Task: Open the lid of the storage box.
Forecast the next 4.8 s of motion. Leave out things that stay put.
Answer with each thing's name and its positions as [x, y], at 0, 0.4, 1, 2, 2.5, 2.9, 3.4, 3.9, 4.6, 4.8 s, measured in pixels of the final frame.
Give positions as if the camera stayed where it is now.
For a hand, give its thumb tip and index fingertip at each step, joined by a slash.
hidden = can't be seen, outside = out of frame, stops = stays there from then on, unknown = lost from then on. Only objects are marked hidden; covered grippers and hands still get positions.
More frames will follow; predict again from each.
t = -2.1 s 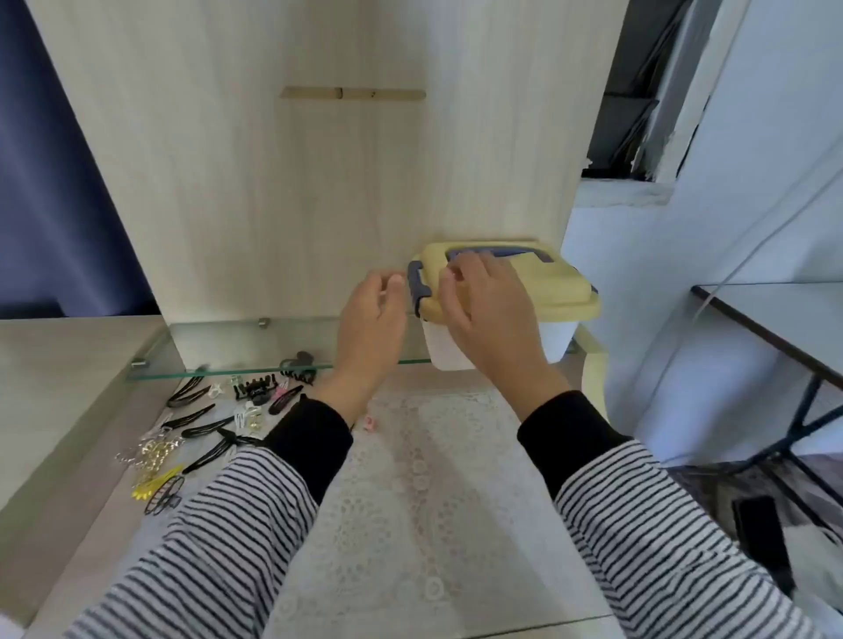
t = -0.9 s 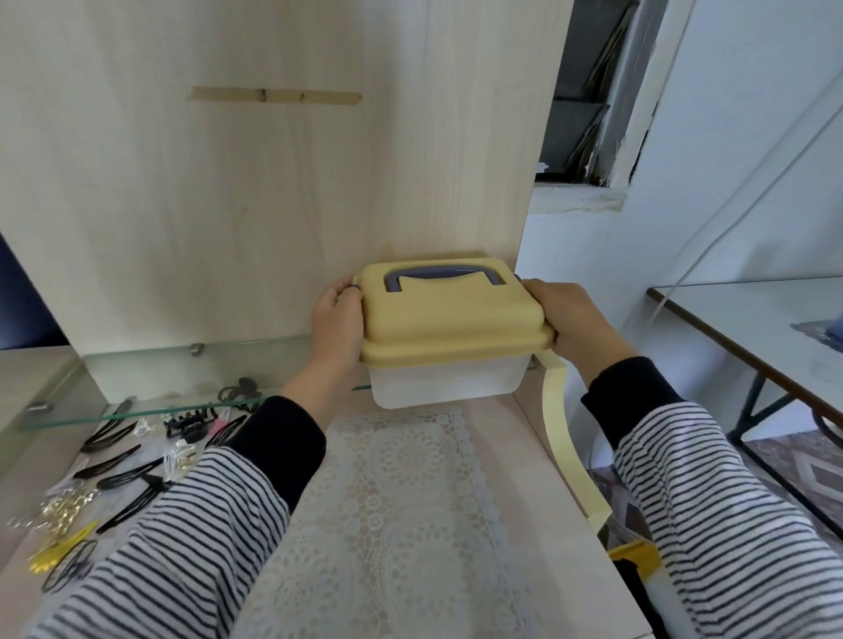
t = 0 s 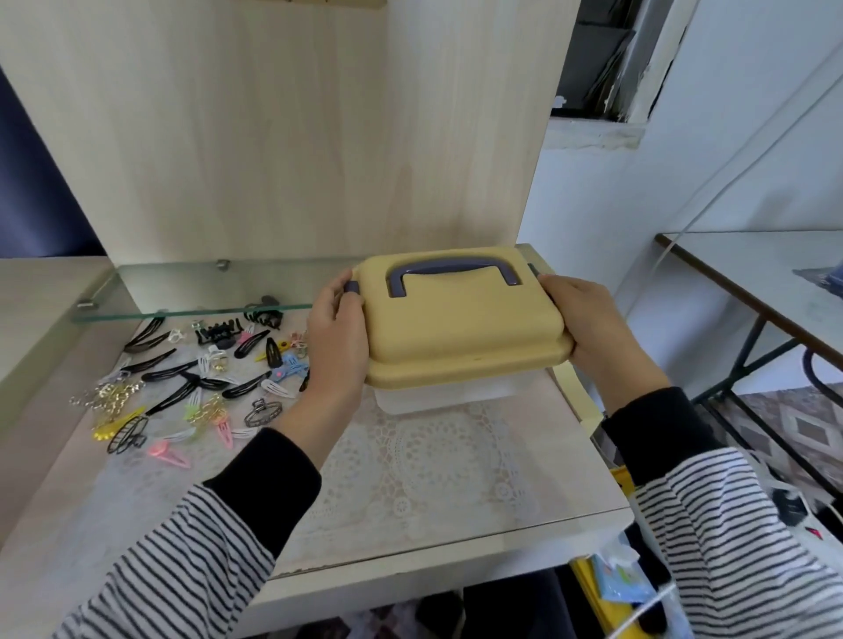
yellow box lid with handle: [461, 314] [462, 347] stops
white plastic storage box: [456, 385] [458, 406] [455, 398] stops
left hand: [352, 290]/[356, 268] [361, 321]/[364, 298] [365, 328]/[361, 336] [360, 327]/[362, 362] [347, 362]/[353, 371] [373, 314]/[363, 293] [367, 316]/[358, 293] [365, 314]/[351, 297] [363, 320]/[361, 313] [367, 317]/[376, 323]
right hand: [536, 280]/[532, 297] [532, 316]/[517, 324] [533, 318]/[536, 338] [536, 318]/[536, 345] [534, 319]/[539, 345] [534, 317]/[540, 348] [547, 334]/[555, 353] [538, 356]/[530, 348] [526, 312]/[531, 347] [529, 311]/[536, 341]

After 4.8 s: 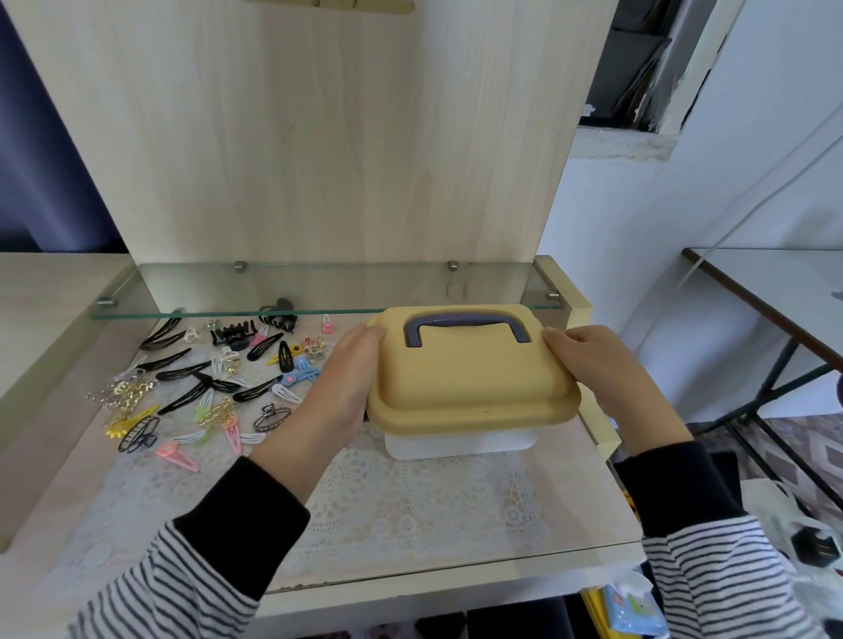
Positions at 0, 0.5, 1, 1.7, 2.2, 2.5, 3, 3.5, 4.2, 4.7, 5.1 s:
yellow box lid with handle: [472, 366] [483, 313] [474, 263] [465, 284] stops
white plastic storage box: [465, 433] [465, 433] [465, 433] [465, 433] [465, 433] [465, 433] [475, 379] [476, 390] [473, 409] [459, 428] [409, 443]
left hand: [381, 328]/[390, 333] [391, 269]/[417, 279] [395, 239]/[410, 245] [401, 254]/[411, 258] [417, 265]/[394, 248] [412, 269]/[396, 251] [388, 303]/[377, 297] [389, 303]/[379, 304] [391, 315]/[376, 320] [371, 332]/[382, 341] [326, 338]/[352, 345]
right hand: [547, 328]/[554, 360] [562, 281]/[572, 309] [540, 235]/[552, 254] [530, 256]/[532, 274] [540, 258]/[532, 254] [555, 282]/[558, 264] [543, 325]/[545, 347] [541, 325]/[531, 344] [533, 328]/[533, 359] [528, 338]/[531, 370] [494, 356]/[489, 375]

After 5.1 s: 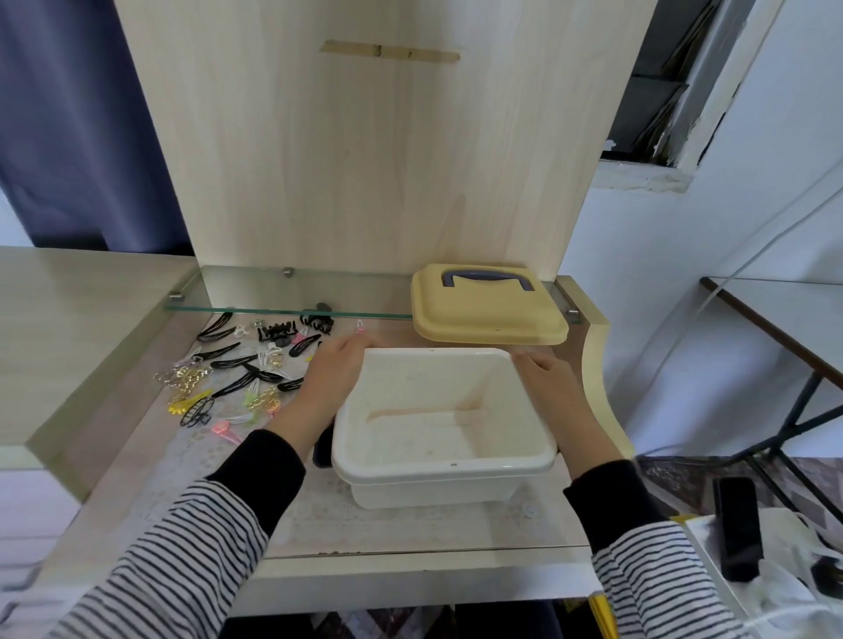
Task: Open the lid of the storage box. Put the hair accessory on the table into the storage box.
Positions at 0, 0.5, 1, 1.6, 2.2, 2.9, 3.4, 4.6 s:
white plastic storage box: [443, 423] [411, 423] [427, 419] [491, 412] [496, 403] stops
gold claw clip: [263, 401] [263, 401] [263, 401] [263, 401] [263, 401] [263, 401] [262, 404] [407, 309]
black oval wire claw clip: [311, 407] [311, 407] [311, 407] [311, 407] hidden hidden [308, 408] [439, 317]
left hand: [366, 336]/[388, 344] [321, 337]/[350, 341] [347, 352]/[365, 345] [403, 348]/[413, 340] [329, 331]/[341, 330] [250, 399]/[269, 389] [263, 413]/[263, 398] [391, 299]/[411, 306]
right hand: [516, 359]/[511, 377] [491, 357]/[485, 382] [492, 359]/[496, 381] [550, 356]/[545, 375] [566, 312]/[572, 312] [308, 390]/[307, 366] [318, 408]/[308, 390] [439, 301]/[431, 301]

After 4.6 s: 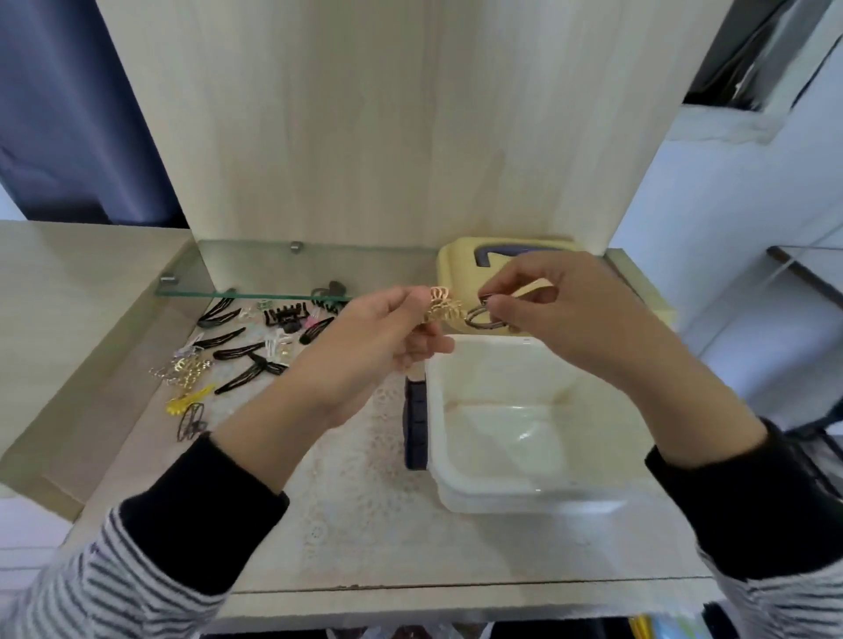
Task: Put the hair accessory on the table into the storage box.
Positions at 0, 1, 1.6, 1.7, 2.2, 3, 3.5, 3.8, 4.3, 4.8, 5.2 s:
gold claw clip: [444, 304] [540, 415] stops
black oval wire claw clip: [485, 315] [560, 415] [566, 409] stops
pink snap clip: [290, 421] [290, 421] [290, 421] [290, 421] [290, 421] [290, 421] [289, 421] [283, 410] [418, 295] [544, 428] [546, 454]
small pale clear hair clip: hidden hidden hidden hidden hidden hidden [309, 423] [358, 391] [474, 313] [546, 402] [590, 457]
left hand: [425, 293]/[450, 301] [523, 389]/[526, 399] [523, 380]/[521, 392] [526, 381]/[528, 381] [517, 323]/[529, 309] [284, 399]/[290, 385] [293, 405]/[292, 402] [287, 397]/[286, 391] [427, 281]/[418, 280] [546, 410]/[548, 404] [545, 441]/[544, 438]
right hand: [487, 297]/[477, 298] [582, 381]/[587, 396] [605, 372]/[593, 386] [601, 372]/[594, 390] [553, 330]/[536, 324] [302, 400]/[307, 386] [310, 419]/[310, 412] [313, 406]/[307, 391] [474, 308]/[457, 314] [571, 437]/[564, 430] [583, 441]/[573, 432]

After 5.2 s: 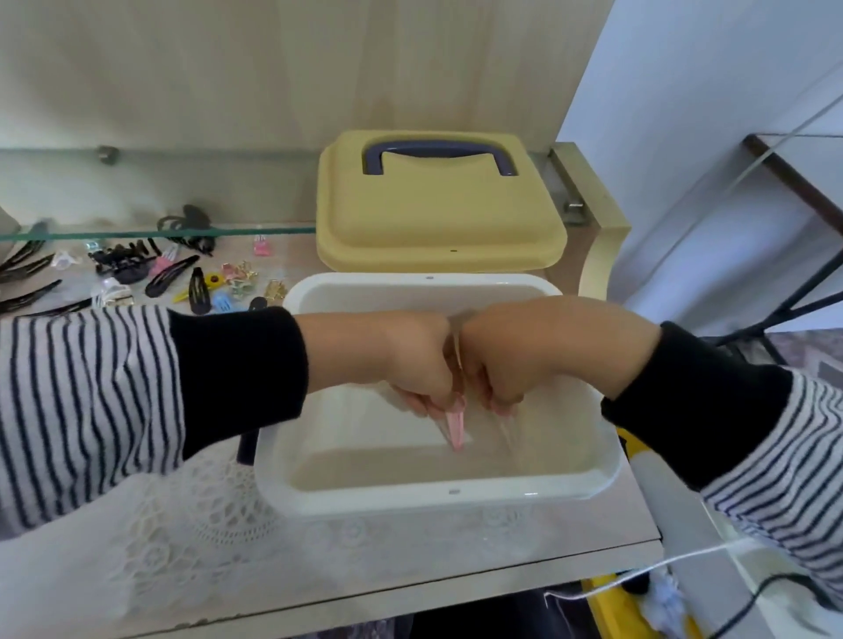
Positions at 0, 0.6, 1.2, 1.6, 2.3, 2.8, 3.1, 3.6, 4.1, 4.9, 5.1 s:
pink snap clip: [456, 422] [474, 435] [490, 434] stops
hair clip with green charm: [78, 384] [78, 384] [78, 384] [78, 384] [78, 384] [78, 384] [79, 381] [80, 377] outside [411, 411] [433, 435]
hair clip with grey bear charm: [197, 343] [197, 343] [197, 343] [197, 343] [197, 343] [197, 343] [181, 353] [167, 361] [49, 330] [480, 416] [482, 431]
left hand: [456, 406]/[455, 402] [464, 400]/[457, 405] [474, 398]/[477, 379] [352, 347]/[361, 323] [57, 386]/[63, 351] [64, 397]/[57, 374] [68, 396]/[64, 382] [76, 390]/[77, 376] outside [436, 394]/[432, 392] [427, 423]/[438, 421]
right hand: [502, 402]/[484, 398] [495, 368]/[507, 372] [513, 304]/[478, 310] [415, 275]/[406, 287] [82, 356]/[85, 311] [166, 369]/[206, 330] [168, 367]/[199, 347] [135, 361]/[171, 357] outside/[9, 299] [467, 389]/[470, 400] [474, 407]/[465, 420]

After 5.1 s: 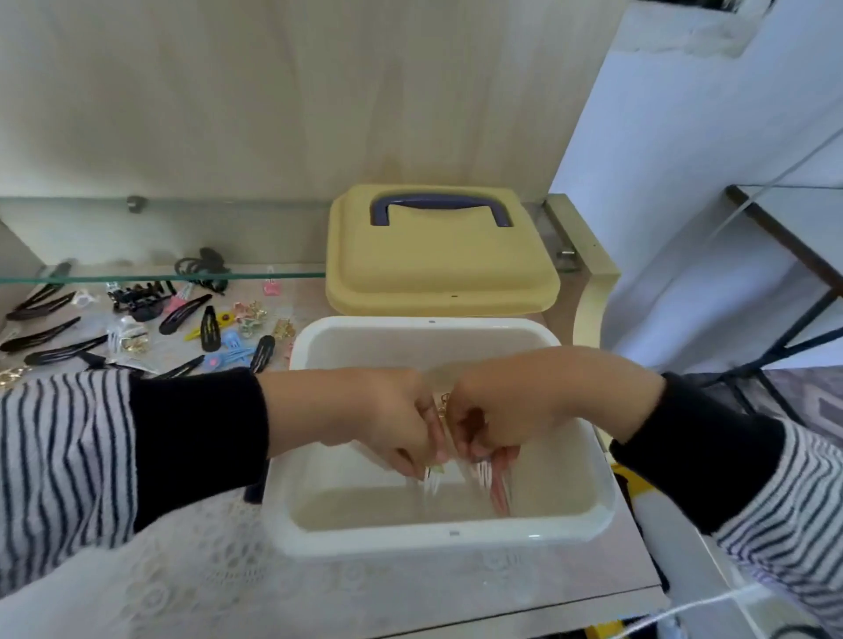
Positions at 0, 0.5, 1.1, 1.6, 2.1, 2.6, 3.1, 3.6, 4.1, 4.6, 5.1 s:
black snap clip: [180, 368] [180, 368] [180, 368] [180, 368] [180, 368] [180, 368] [167, 377] [154, 385] [134, 383] [129, 276] [375, 296]
black snap clip: [262, 353] [262, 353] [262, 353] hidden hidden hidden [247, 371] [210, 394] [195, 371] [158, 251] [403, 333]
left hand: [427, 462]/[439, 460] [440, 459]/[442, 457] [460, 434]/[460, 422] [349, 354]/[357, 339] [111, 389]/[114, 360] [113, 408]/[129, 379] [131, 409]/[152, 387] [120, 404]/[133, 399] [98, 398]/[106, 396] [63, 286]/[69, 287] [355, 288]/[366, 292]
right hand: [474, 446]/[466, 459] [476, 434]/[460, 437] [476, 385]/[463, 400] [400, 322]/[405, 335] [132, 361]/[130, 333] [190, 394]/[240, 344] [202, 400]/[241, 353] [199, 399]/[210, 379] [190, 391]/[196, 342] [117, 237]/[123, 206] [402, 298]/[395, 300]

